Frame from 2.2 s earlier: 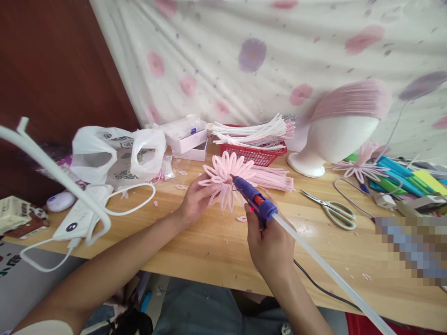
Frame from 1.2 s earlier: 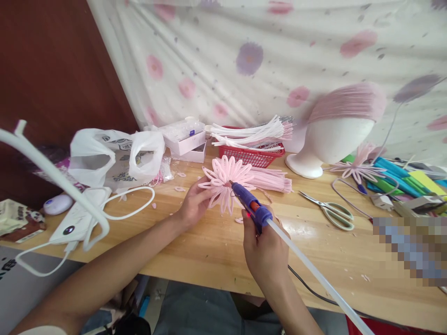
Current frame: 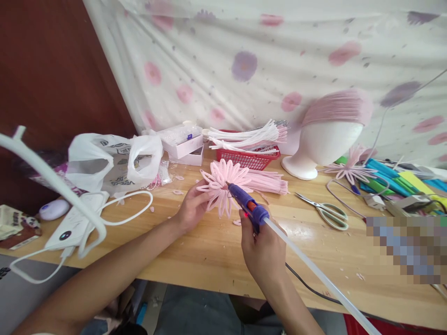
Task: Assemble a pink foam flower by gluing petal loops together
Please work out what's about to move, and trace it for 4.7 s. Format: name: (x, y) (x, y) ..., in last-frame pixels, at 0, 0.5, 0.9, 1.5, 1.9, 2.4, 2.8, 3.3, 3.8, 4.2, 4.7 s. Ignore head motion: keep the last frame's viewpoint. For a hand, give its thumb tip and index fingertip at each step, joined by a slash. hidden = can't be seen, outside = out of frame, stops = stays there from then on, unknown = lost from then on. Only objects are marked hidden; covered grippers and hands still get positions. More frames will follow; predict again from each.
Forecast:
blue hot glue gun: (250, 206) (251, 206) (254, 204) (253, 207) (253, 210) (280, 211) (315, 228) stops
small pink petal loop: (237, 222) (237, 222) (237, 222) (237, 222) (237, 222) (237, 222) (237, 222) (237, 222) (237, 222) (240, 216) (238, 175)
right hand: (244, 212)/(244, 211) (245, 212)/(246, 209) (247, 209)/(249, 207) (246, 213)/(246, 212) (246, 214)/(246, 212) (268, 215)/(269, 214) (307, 229)/(306, 235) (302, 235)/(310, 242) (254, 237)/(251, 235) (245, 218)/(245, 224) (242, 179)/(235, 178)

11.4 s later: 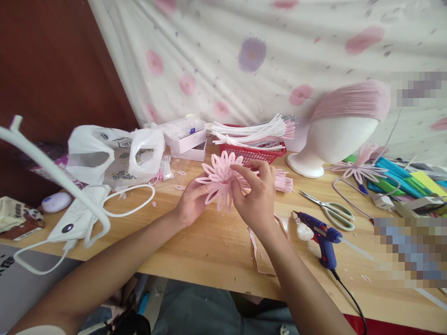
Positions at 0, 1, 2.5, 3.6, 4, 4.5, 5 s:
pink looped-petal flower: (223, 181) (224, 181) (225, 181) (218, 173) (216, 176) (218, 177) (221, 181)
blue hot glue gun: (322, 232) (322, 232) (322, 232) (322, 232) (322, 232) (323, 232) (340, 232)
left hand: (217, 185)/(222, 177) (216, 184)/(220, 178) (217, 186)/(221, 178) (203, 177)/(208, 172) (200, 175)/(204, 174) (201, 176)/(208, 177) (205, 180)/(210, 183)
right hand: (236, 177)/(230, 168) (232, 177)/(229, 168) (235, 176)/(231, 168) (282, 243)/(278, 236) (343, 279)/(351, 268) (314, 243)/(321, 248) (309, 232)/(307, 230)

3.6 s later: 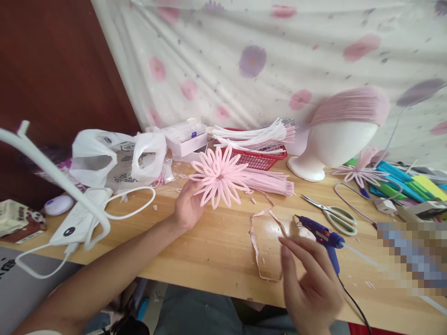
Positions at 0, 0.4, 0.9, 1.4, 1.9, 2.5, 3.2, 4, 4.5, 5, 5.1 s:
pink looped-petal flower: (219, 177) (218, 180) (219, 181) (222, 185) stops
blue hot glue gun: (324, 234) (324, 234) (325, 237) (341, 237) (261, 211) (252, 209) (253, 208) (255, 210) (251, 207) (254, 212) (254, 211)
left hand: (205, 181)/(209, 175) (202, 178)/(205, 178) (203, 180)/(209, 181) (206, 183)/(211, 186) (211, 184)/(218, 185) (210, 184)/(218, 185) (213, 186)/(221, 187) (213, 187)/(219, 189) stops
right hand: (284, 248)/(279, 241) (346, 285)/(354, 274) (316, 247)/(323, 253) (310, 237)/(309, 234) (245, 215)/(248, 230) (241, 211)/(246, 228) stops

